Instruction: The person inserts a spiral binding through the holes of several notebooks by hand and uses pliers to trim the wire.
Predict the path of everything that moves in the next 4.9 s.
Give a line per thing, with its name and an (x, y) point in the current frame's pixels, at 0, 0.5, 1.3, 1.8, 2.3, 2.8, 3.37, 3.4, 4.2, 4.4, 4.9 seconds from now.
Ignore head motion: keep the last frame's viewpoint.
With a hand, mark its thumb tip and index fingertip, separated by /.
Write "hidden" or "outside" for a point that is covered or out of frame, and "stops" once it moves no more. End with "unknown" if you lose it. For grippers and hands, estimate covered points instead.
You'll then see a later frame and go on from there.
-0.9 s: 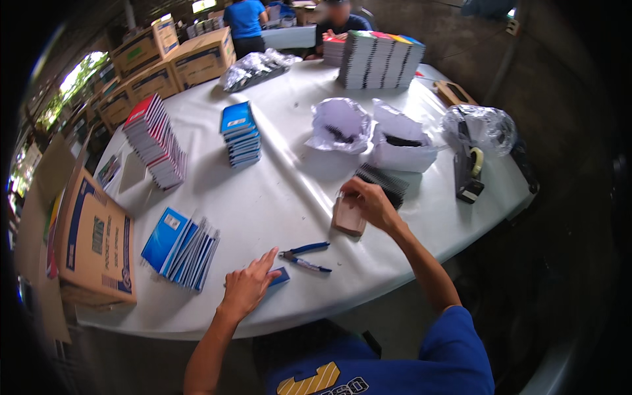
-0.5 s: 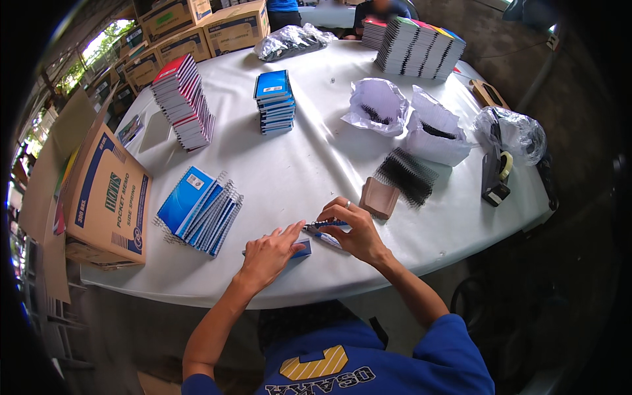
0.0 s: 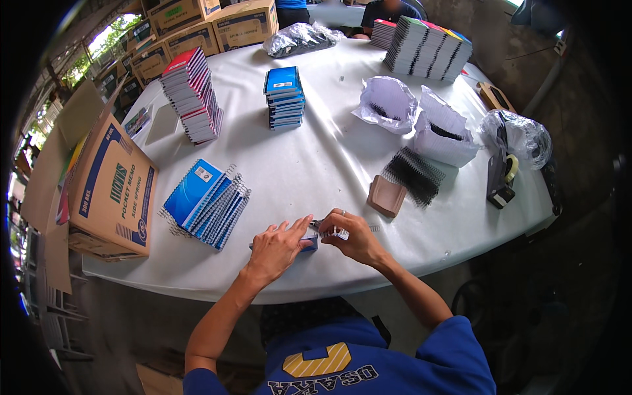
blue pocket notebook: (288, 246) (288, 247) (288, 260) (293, 251) (292, 248) (289, 246) (292, 243) (292, 244) (291, 244) (282, 222) (278, 225)
black spiral binding coil: (346, 228) (341, 236) (338, 251) (351, 244) (340, 238) (317, 244) (303, 235) (291, 238) (289, 229) (285, 216) (281, 222)
brown folded pad: (386, 196) (386, 196) (381, 189) (327, 230) (320, 228) (306, 230) (298, 225) (295, 229) (372, 185) stops
blue-handled pliers: (328, 230) (328, 230) (328, 230) (328, 230) (328, 230) (328, 230) (328, 230) (328, 230) (328, 230) (336, 221) (286, 258)
left hand: (308, 245)/(311, 214) (314, 248)/(319, 218) (296, 268)/(299, 233) (302, 257)/(297, 216) (299, 252)/(294, 214) (292, 252)/(286, 211) (283, 245)/(262, 209) (283, 244)/(263, 209) (275, 246)/(280, 225) (279, 240)/(270, 213) (277, 242)/(269, 218)
right hand: (323, 239)/(322, 230) (324, 241)/(325, 230) (381, 214)/(375, 187) (335, 231)/(318, 224) (335, 232)/(317, 226) (321, 233)/(306, 229) (311, 228)/(300, 223) (310, 229)/(297, 225) (339, 227)/(337, 211) (345, 230)/(340, 213) (297, 265)/(291, 248)

